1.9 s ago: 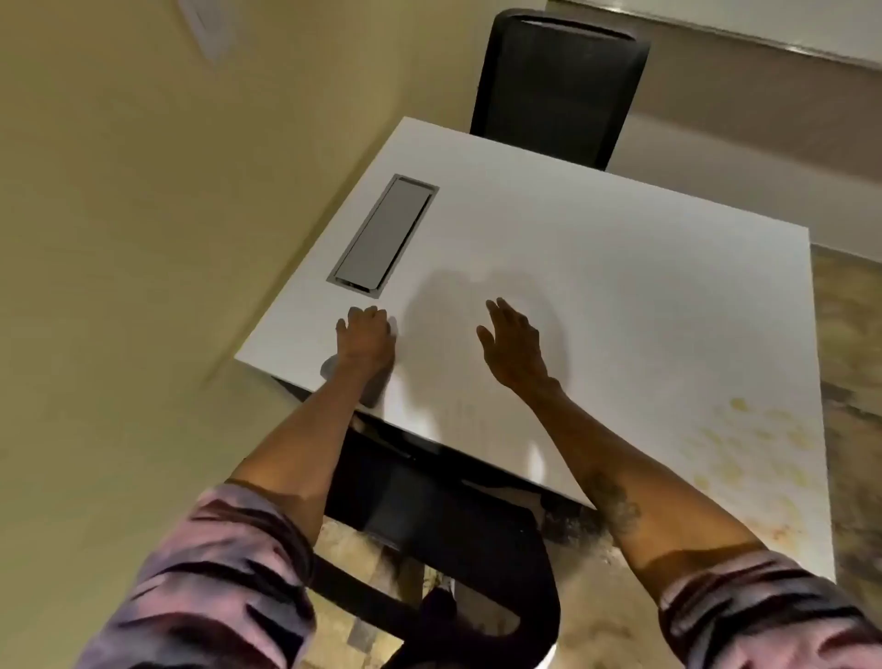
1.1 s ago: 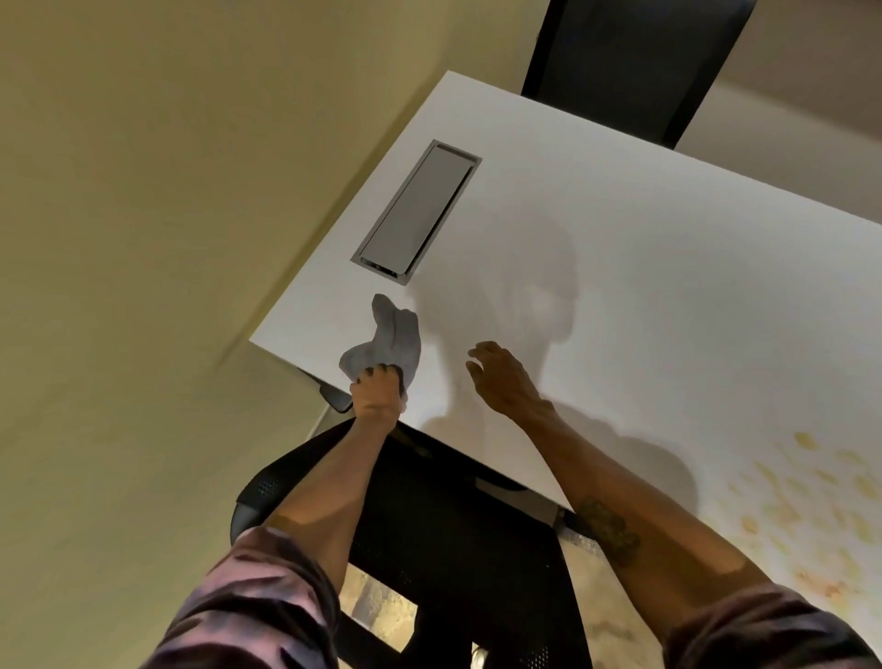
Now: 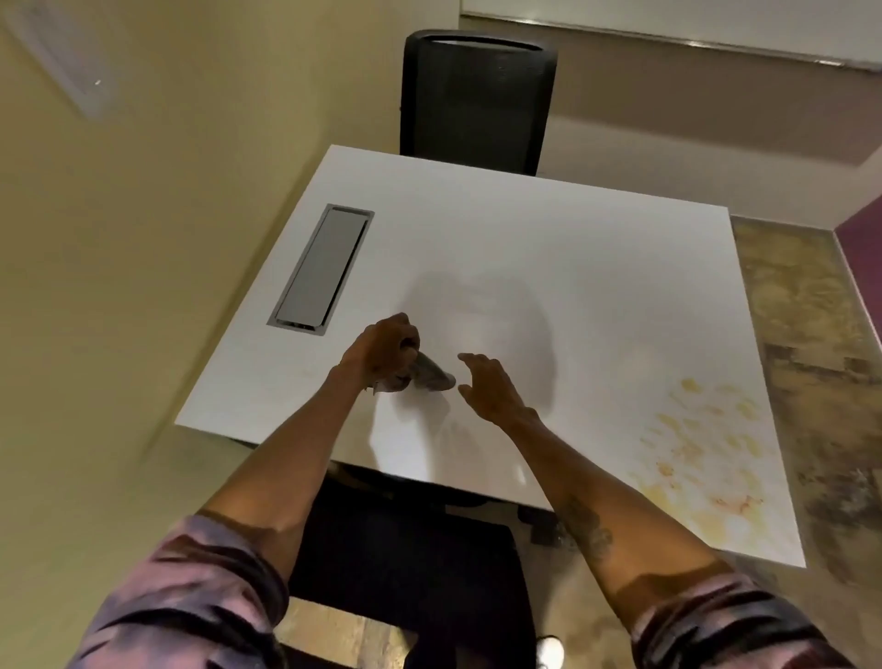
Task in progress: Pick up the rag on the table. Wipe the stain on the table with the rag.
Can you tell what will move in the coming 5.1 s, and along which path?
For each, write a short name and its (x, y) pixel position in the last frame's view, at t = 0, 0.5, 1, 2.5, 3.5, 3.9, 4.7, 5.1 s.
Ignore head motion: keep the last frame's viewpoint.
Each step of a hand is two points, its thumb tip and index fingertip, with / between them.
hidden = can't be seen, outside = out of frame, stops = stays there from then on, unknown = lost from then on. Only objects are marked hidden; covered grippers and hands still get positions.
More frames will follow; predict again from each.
grey cloth rag: (413, 370) (559, 402) (683, 460) (673, 496) (665, 484) (668, 478) (659, 487) (703, 495)
left hand: (405, 347)/(410, 354) (557, 368)/(564, 375) (660, 410)/(670, 418) (626, 492)/(625, 494) (598, 411)/(609, 396) stops
right hand: (463, 387)/(465, 355) (585, 435)/(585, 421) (723, 501)/(713, 492) (711, 514)/(690, 503) (656, 466)/(697, 485) (662, 460)/(699, 473) (659, 483)/(687, 486) (707, 484)/(728, 486)

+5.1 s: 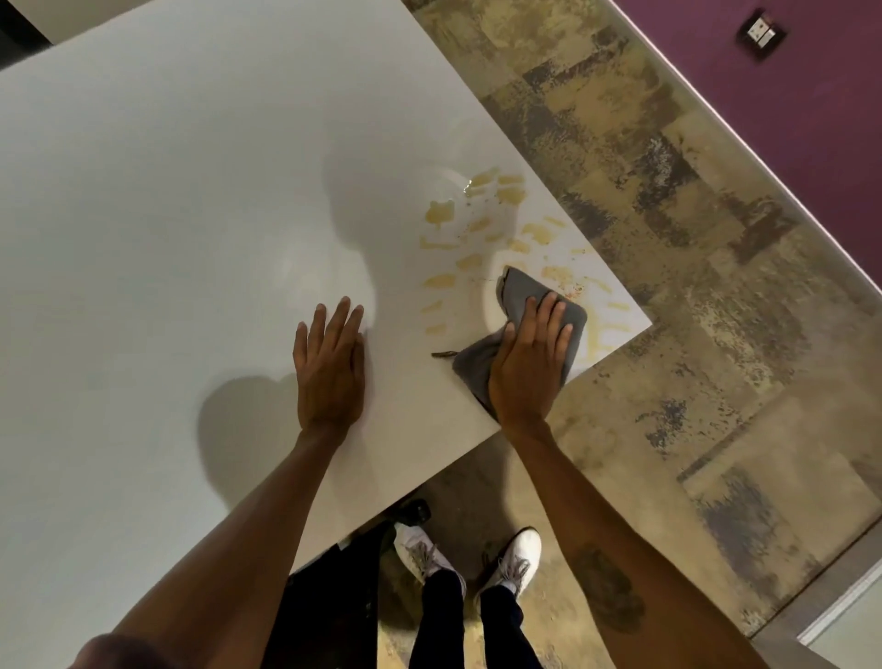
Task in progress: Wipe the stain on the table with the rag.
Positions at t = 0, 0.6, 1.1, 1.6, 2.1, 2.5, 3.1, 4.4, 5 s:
grey cloth rag: (520, 342) (523, 364) (564, 312) (557, 278) (573, 314) (571, 307) (527, 234) (517, 297) (502, 326)
right hand: (516, 325)/(538, 304) (513, 352)/(521, 321) (568, 282)/(586, 253) (544, 249)/(542, 216) (572, 295)/(608, 267) (576, 276)/(613, 258) (526, 200)/(550, 174) (505, 286)/(493, 249) (508, 297)/(538, 281)

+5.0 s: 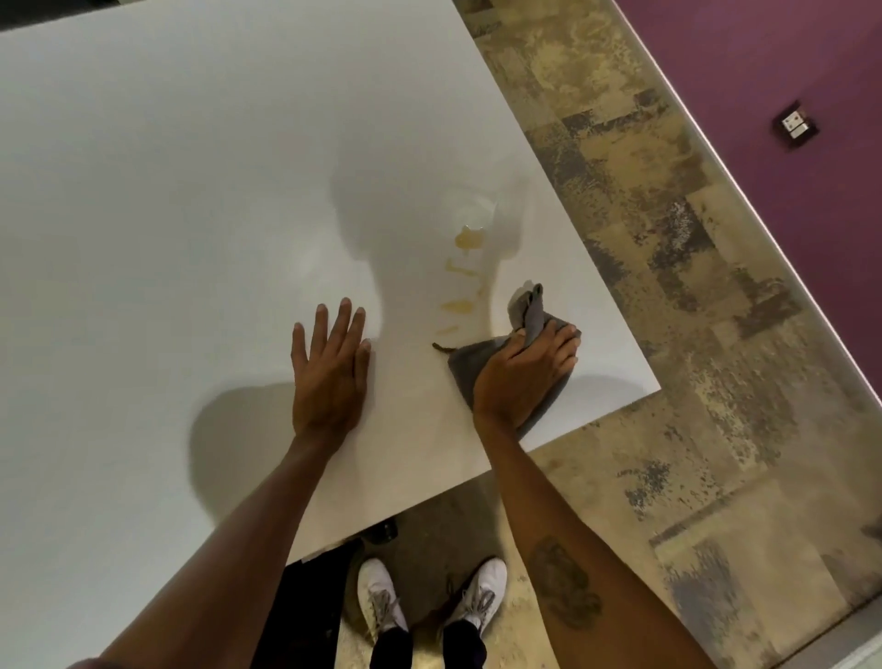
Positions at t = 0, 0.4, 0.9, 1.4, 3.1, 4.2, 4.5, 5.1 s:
grey cloth rag: (513, 363) (509, 283) (486, 210) (461, 264) (448, 232) (414, 396) (418, 460) (433, 487)
left hand: (361, 345)/(353, 313) (359, 347)/(352, 310) (358, 346)/(352, 309) (357, 345)/(352, 310) (347, 346)/(338, 309) (328, 350)/(321, 307) (326, 362)/(332, 315) (338, 352)/(339, 316)
right hand: (525, 335)/(556, 325) (526, 254)/(553, 247) (493, 177)/(518, 157) (450, 233)/(447, 204) (461, 205)/(488, 194) (405, 368)/(386, 359) (404, 440)/(383, 426) (412, 533)/(393, 526)

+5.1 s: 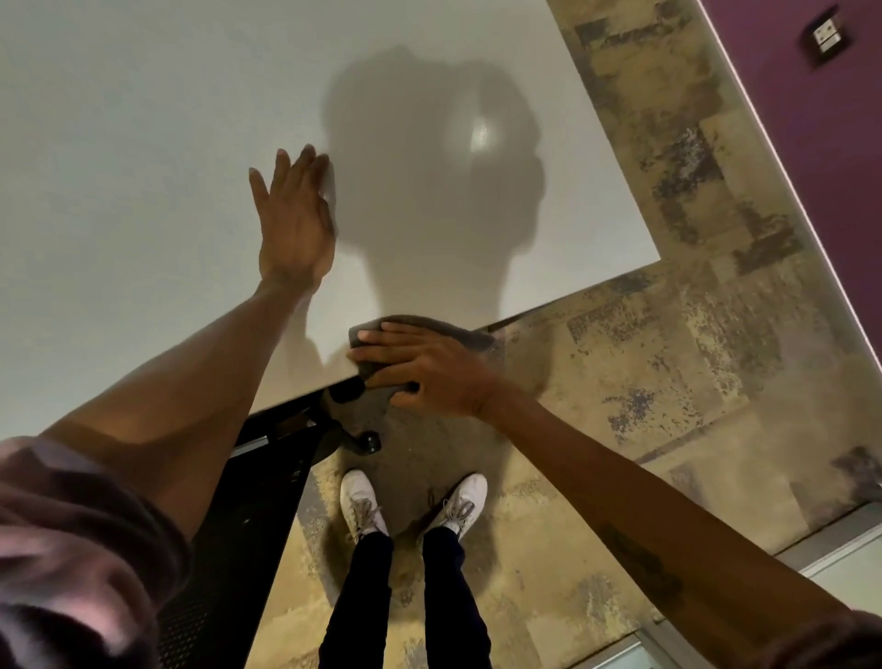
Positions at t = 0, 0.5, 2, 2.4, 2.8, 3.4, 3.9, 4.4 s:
grey cloth rag: (413, 345) (516, 318) (632, 235) (590, 150) (564, 61) (507, 24) (492, 174) (558, 204)
left hand: (313, 198)/(315, 158) (317, 194)/(319, 175) (357, 172)/(317, 172) (360, 176)/(319, 162) (358, 172)/(320, 165) (355, 171)/(320, 160) (335, 173)/(319, 164) (339, 173)/(323, 165)
right hand: (389, 389)/(369, 380) (494, 342)/(484, 341) (654, 172)/(644, 189) (625, 71)/(617, 110) (586, 11)/(575, 20) outside (454, 155)/(431, 145) (581, 166)/(596, 150)

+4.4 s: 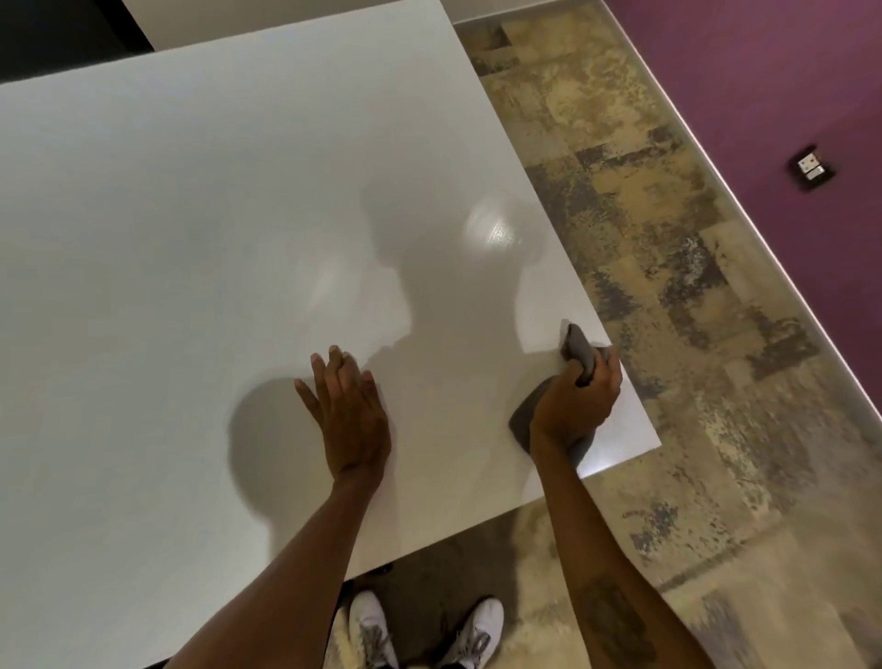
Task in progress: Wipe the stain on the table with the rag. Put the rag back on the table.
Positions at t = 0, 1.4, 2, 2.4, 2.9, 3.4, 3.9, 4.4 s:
grey cloth rag: (558, 397) (453, 345) (426, 502) (394, 602) (304, 601) (151, 606) outside outside
left hand: (359, 376)/(345, 361) (352, 377)/(345, 362) (323, 421)/(327, 395) (297, 477)/(304, 454) (207, 530)/(229, 501) (86, 639)/(119, 612) outside outside
right hand: (577, 368)/(591, 349) (428, 310)/(410, 305) (395, 457)/(377, 453) (373, 556)/(351, 547) (297, 564)/(293, 526) (120, 550)/(151, 516) outside outside

